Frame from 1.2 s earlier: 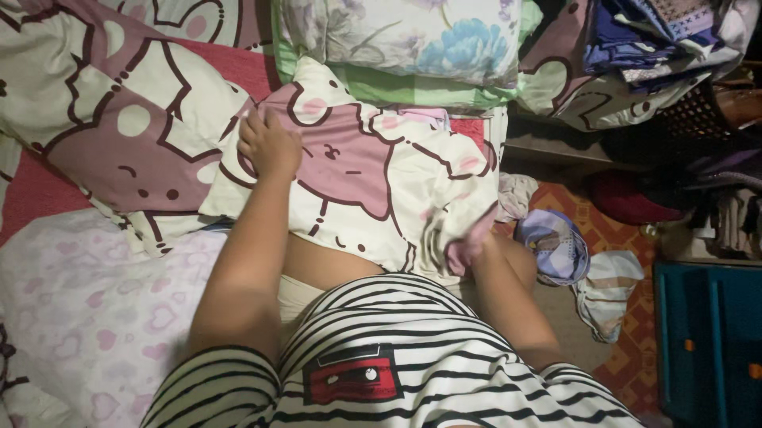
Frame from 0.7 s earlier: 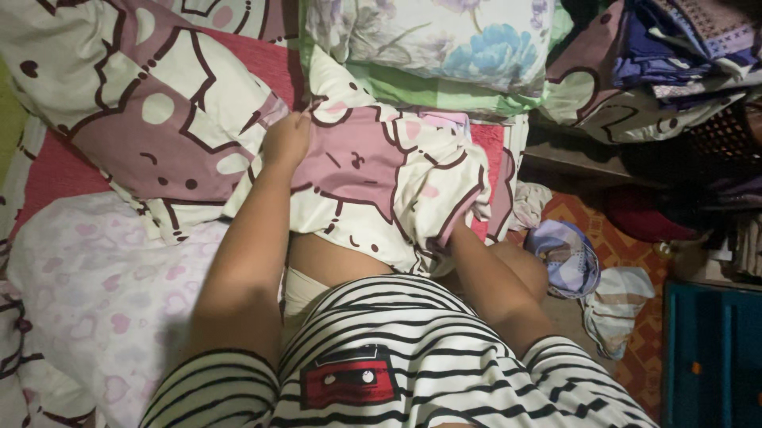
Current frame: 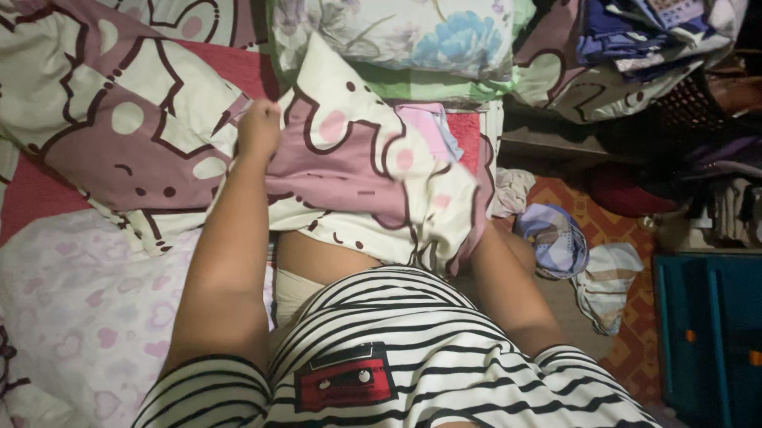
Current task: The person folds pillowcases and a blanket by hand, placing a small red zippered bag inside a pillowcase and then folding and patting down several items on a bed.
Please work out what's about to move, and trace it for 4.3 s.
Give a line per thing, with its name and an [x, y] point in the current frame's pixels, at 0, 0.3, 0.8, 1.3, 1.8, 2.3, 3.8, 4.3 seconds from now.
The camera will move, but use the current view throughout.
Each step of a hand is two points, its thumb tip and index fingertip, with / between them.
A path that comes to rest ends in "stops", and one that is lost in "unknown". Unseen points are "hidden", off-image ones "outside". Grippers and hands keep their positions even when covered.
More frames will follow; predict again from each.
pink and cream bear-print pillowcase: [355, 169] [383, 143] [395, 141] [407, 142] [405, 163] [389, 184] [372, 189] [364, 180]
left hand: [272, 110]/[273, 112] [247, 47]/[251, 49] [253, 60]/[258, 61] [355, 79]/[339, 76] [348, 114]/[353, 115] [306, 134]/[315, 132] [303, 101]/[299, 99] [319, 114]/[325, 120]
right hand: [451, 172]/[437, 163] [520, 146]/[509, 134] [524, 135]/[509, 128] [487, 136]/[472, 132] [457, 130]/[441, 128] [458, 157]/[442, 156] [425, 170]/[410, 171] [416, 145]/[400, 146]

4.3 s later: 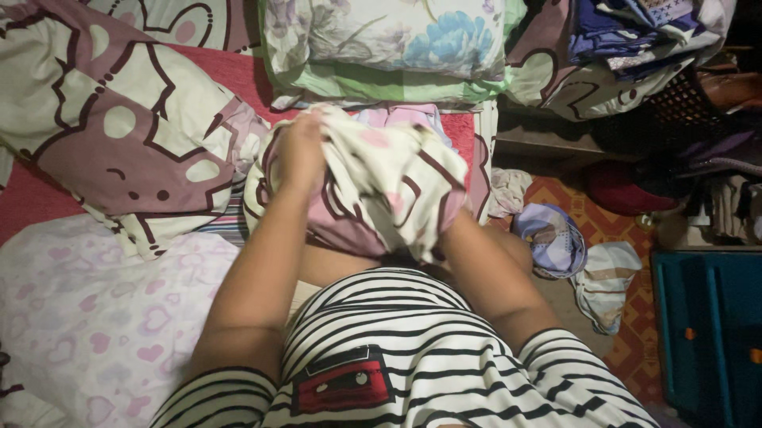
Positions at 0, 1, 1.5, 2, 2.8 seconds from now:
pink and cream bear-print pillowcase: [363, 184] [391, 141] [401, 139] [399, 132] [409, 132]
left hand: [315, 118]/[322, 124] [409, 214]/[419, 202] [377, 194]/[364, 147] [380, 180]/[367, 144] [381, 198]/[405, 168]
right hand: [417, 147]/[401, 148] [488, 108]/[475, 101] [457, 157]/[464, 141] [407, 174]/[426, 158] [446, 143]/[443, 134]

